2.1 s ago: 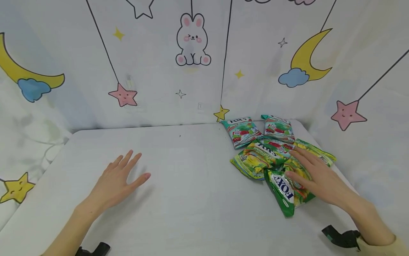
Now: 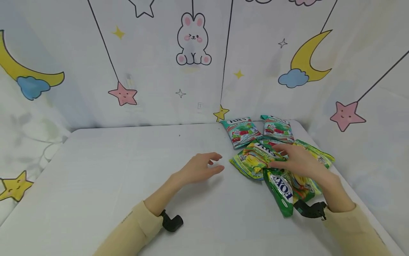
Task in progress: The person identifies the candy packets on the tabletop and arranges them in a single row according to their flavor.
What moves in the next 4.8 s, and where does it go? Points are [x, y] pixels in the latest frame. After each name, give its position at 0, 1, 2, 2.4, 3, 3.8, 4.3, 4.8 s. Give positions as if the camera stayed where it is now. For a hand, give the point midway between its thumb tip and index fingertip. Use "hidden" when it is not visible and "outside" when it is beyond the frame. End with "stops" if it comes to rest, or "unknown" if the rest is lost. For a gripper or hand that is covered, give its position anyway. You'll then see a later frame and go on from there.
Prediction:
yellow-green Fox's candy packet: [256, 159] [257, 160] [256, 161] [255, 161] [255, 160] [250, 157] [248, 152] [245, 150]
left hand: [223, 164] [242, 154] [242, 155] [243, 156] [243, 157] [241, 153] [238, 148] [236, 145]
right hand: [271, 157] [273, 158] [272, 161] [271, 159] [269, 158] [266, 152] [263, 150] [261, 149]

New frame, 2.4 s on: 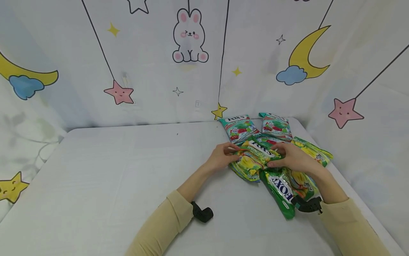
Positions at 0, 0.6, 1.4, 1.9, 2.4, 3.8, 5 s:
yellow-green Fox's candy packet: [253, 159] [253, 158] [248, 156] [246, 151] [243, 148] [234, 148] [220, 149]
left hand: [242, 154] [242, 155] [239, 152] [237, 146] [234, 143] [225, 145] [210, 146]
right hand: [269, 158] [267, 156] [264, 150] [262, 148] [259, 147] [249, 149] [235, 150]

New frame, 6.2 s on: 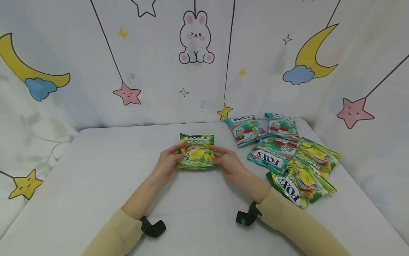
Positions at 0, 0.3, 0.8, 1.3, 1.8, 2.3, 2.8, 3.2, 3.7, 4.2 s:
yellow-green Fox's candy packet: [196, 151] [191, 152] [180, 152] [169, 152] [157, 151] [147, 151] [138, 150] [130, 151] stops
left hand: [186, 150] [180, 151] [167, 151] [155, 150] [143, 148] [132, 147] [121, 146] [112, 147] [109, 148] [110, 149]
right hand: [212, 155] [207, 156] [195, 155] [182, 155] [171, 154] [159, 152] [149, 152] [140, 153] stops

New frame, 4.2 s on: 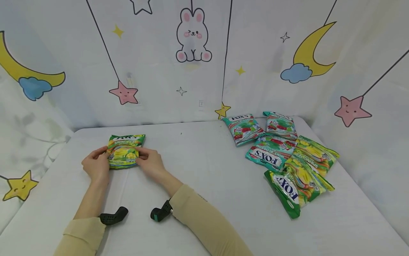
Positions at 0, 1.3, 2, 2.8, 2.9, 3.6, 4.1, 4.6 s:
left hand: [106, 149] [104, 149] [102, 150] [90, 152] [89, 151] [114, 144] [142, 147] [178, 158]
right hand: [135, 155] [134, 155] [134, 155] [140, 153] [142, 153] [163, 152] [182, 156] [208, 161]

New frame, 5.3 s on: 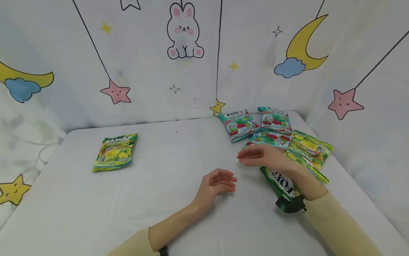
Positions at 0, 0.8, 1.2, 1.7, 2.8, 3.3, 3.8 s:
yellow-green Fox's candy packet: [291, 181] [291, 181] [294, 178] [290, 177] [272, 175] [266, 171] [265, 169]
left hand: [232, 181] [310, 220] [319, 217] [305, 211] [261, 177] [254, 168] [253, 167]
right hand: [243, 159] [277, 159] [281, 159] [281, 162] [279, 163] [276, 163] [275, 160]

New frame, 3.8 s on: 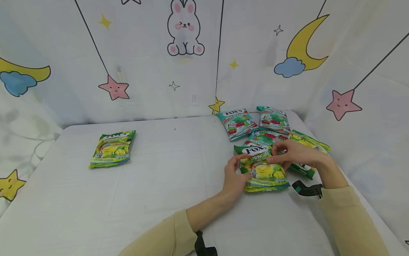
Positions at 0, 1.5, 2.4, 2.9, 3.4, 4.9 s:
yellow-green Fox's candy packet: [263, 168] [239, 146] [237, 146] [231, 149] [223, 153] [197, 158]
left hand: [251, 166] [231, 141] [228, 141] [222, 144] [213, 147] [188, 153]
right hand: [274, 159] [249, 136] [248, 138] [242, 141] [234, 145] [210, 148]

